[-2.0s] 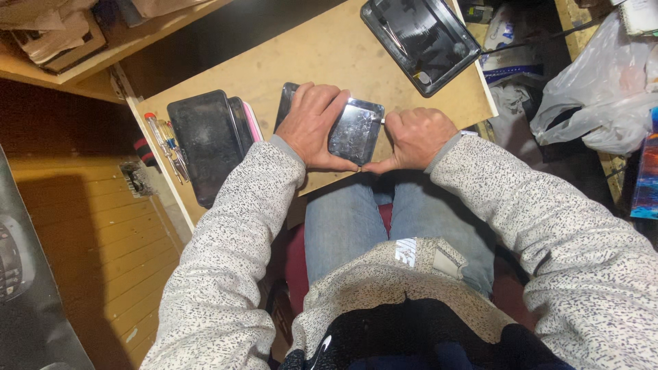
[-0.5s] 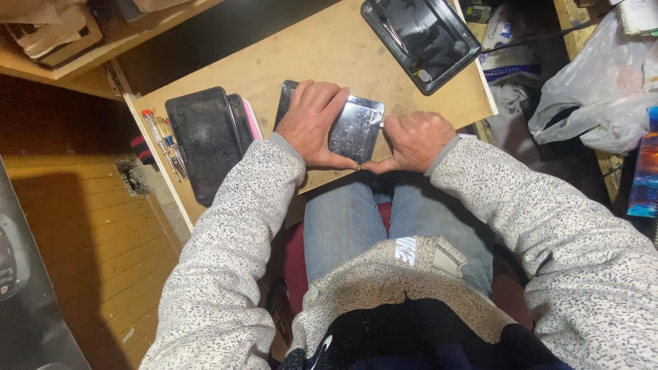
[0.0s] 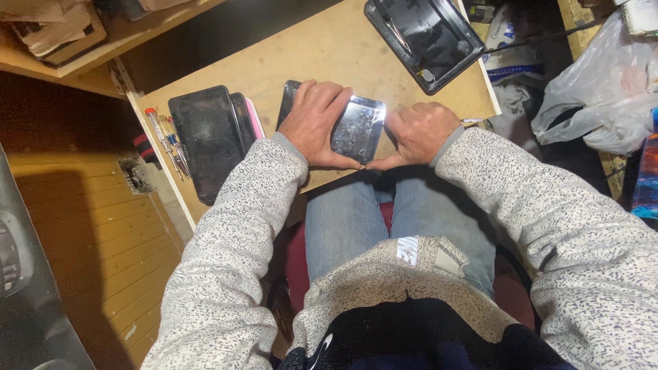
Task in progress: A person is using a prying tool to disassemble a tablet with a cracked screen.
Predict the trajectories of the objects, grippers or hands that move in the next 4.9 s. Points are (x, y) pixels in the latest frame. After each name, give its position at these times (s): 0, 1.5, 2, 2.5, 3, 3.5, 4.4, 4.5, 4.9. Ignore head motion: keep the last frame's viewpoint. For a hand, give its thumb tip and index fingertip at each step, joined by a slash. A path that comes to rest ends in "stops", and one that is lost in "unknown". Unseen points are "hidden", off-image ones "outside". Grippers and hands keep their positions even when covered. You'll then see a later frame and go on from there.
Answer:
thin metal prying tool: (387, 121) (385, 124) (384, 127) (384, 130) (383, 132) (382, 134) (381, 138) stops
right hand: (367, 169)/(399, 127) (364, 166)/(403, 134) (365, 167)/(402, 136) (365, 166)/(401, 139) (365, 165)/(399, 140) (365, 164)/(399, 143) (366, 163)/(402, 148) stops

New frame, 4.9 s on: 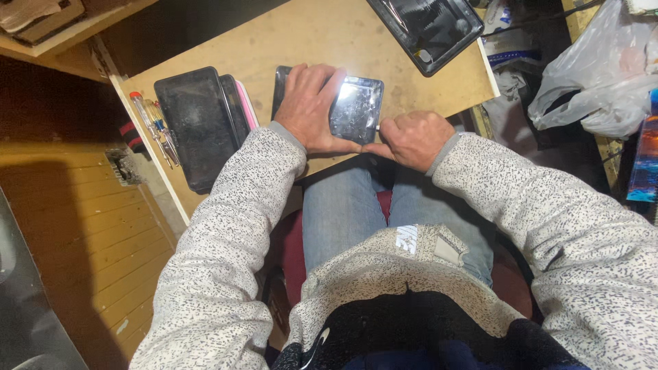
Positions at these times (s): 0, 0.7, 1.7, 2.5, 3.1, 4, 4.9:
black tablet with cracked screen: (328, 105) (327, 107) (334, 105) (330, 105) (331, 107) (330, 108) (336, 116)
thin metal prying tool: (378, 127) (378, 132) (390, 117) (388, 120) (388, 124) (388, 124) (390, 94)
left hand: (361, 154)/(343, 71) (361, 151)/(344, 72) (357, 146)/(316, 71) (353, 143)/(314, 70) (355, 141)/(314, 72) (356, 142)/(312, 76) (342, 166)/(310, 113)
right hand: (364, 151)/(398, 136) (366, 148)/(398, 138) (379, 137)/(407, 118) (378, 135)/(404, 123) (378, 134)/(402, 128) (378, 132)/(403, 131) (380, 103)/(403, 96)

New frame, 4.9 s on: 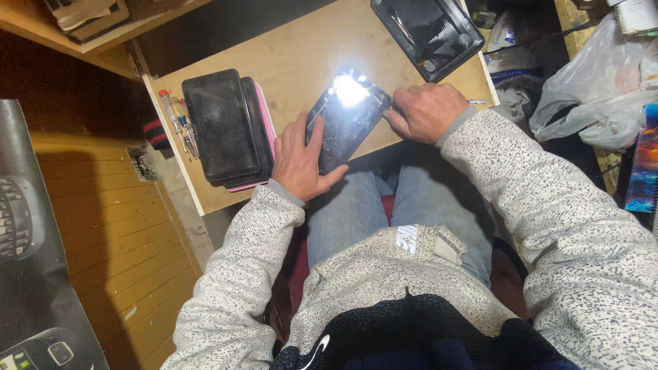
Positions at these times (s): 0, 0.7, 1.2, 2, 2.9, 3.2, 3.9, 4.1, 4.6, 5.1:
thin metal prying tool: (394, 104) (389, 103) (389, 104) (386, 105) (385, 91) (384, 91) (382, 92) (381, 93) (380, 98) (378, 103)
left hand: (348, 168)/(320, 117) (352, 157)/(321, 119) (354, 155)/(321, 119) (353, 155)/(321, 120) (354, 180)/(336, 119) (361, 179)/(340, 123) stops
right hand: (385, 111)/(407, 106) (370, 125)/(403, 116) (365, 134)/(402, 116) (363, 131)/(397, 122) (363, 128)/(400, 103) (362, 129)/(399, 106) (362, 126)/(398, 103) (361, 125)/(398, 103) (361, 123)/(398, 108) (362, 124)/(396, 113)

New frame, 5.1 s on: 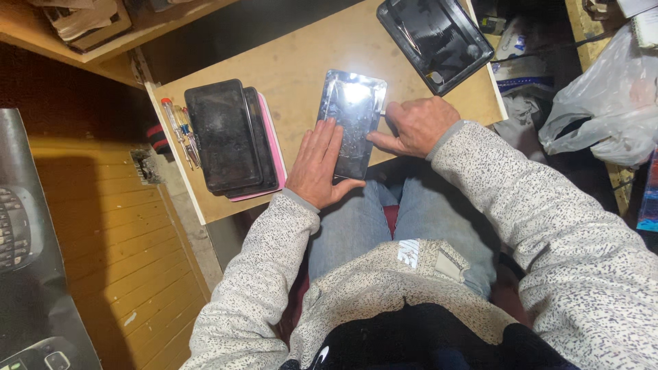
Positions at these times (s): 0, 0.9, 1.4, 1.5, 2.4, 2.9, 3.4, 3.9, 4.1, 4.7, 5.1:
black tablet with cracked screen: (349, 126) (347, 126) (347, 126) (347, 125) (348, 124) (348, 125) (374, 132) (388, 128) stops
thin metal prying tool: (385, 113) (382, 118) (380, 119) (381, 119) (380, 119) (378, 122) (406, 132) (421, 136) stops
right hand: (367, 134)/(402, 123) (363, 140)/(400, 130) (365, 144)/(399, 130) (364, 143)/(399, 130) (363, 180)/(399, 132) (359, 188)/(396, 136) (371, 192)/(419, 150) (375, 193)/(432, 154) (375, 192)/(431, 153) (381, 191)/(433, 149) (384, 189)/(432, 148)

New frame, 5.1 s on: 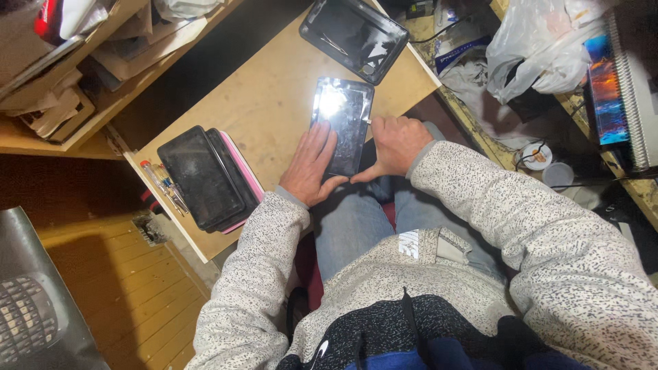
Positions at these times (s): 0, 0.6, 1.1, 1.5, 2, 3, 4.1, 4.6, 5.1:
black tablet with cracked screen: (339, 127) (338, 125) (338, 126) (338, 127) (339, 128) (347, 121) (325, 129) (323, 123) (321, 124)
thin metal prying tool: (369, 121) (367, 122) (367, 124) (367, 125) (359, 175) (394, 92) (355, 70) (348, 80) (352, 78)
left hand: (349, 181)/(336, 133) (350, 180)/(335, 133) (351, 180)/(336, 133) (351, 180)/(334, 133) (354, 177)/(338, 133) (383, 119)/(356, 71) (345, 160)/(315, 93) (363, 138)/(316, 86) (359, 143)/(322, 88)
right hand: (353, 182)/(382, 133) (352, 181)/(381, 133) (350, 179)/(381, 134) (351, 179)/(381, 134) (355, 201)/(373, 185) (396, 96)/(400, 88) (361, 69)/(369, 69) (352, 78)/(364, 79) (356, 76)/(365, 78)

